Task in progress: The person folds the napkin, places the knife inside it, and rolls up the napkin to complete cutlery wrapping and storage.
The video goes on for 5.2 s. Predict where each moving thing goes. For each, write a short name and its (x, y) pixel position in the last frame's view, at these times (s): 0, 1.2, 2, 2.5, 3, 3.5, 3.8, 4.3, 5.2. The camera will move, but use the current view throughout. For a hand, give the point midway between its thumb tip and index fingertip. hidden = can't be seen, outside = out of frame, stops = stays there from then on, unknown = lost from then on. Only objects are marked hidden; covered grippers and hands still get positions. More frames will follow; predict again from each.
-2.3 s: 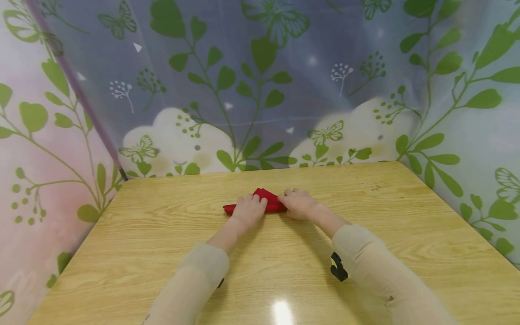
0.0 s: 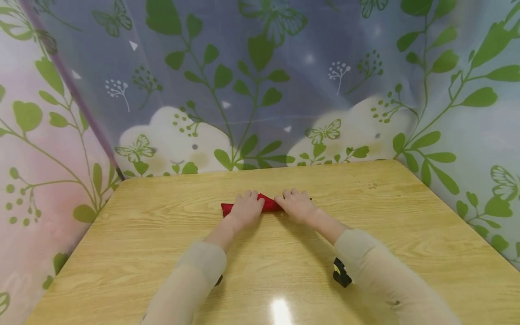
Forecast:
left hand: (260, 204) (260, 204) (260, 203) (260, 203) (259, 205) (259, 207) (256, 206) (248, 203) (247, 205)

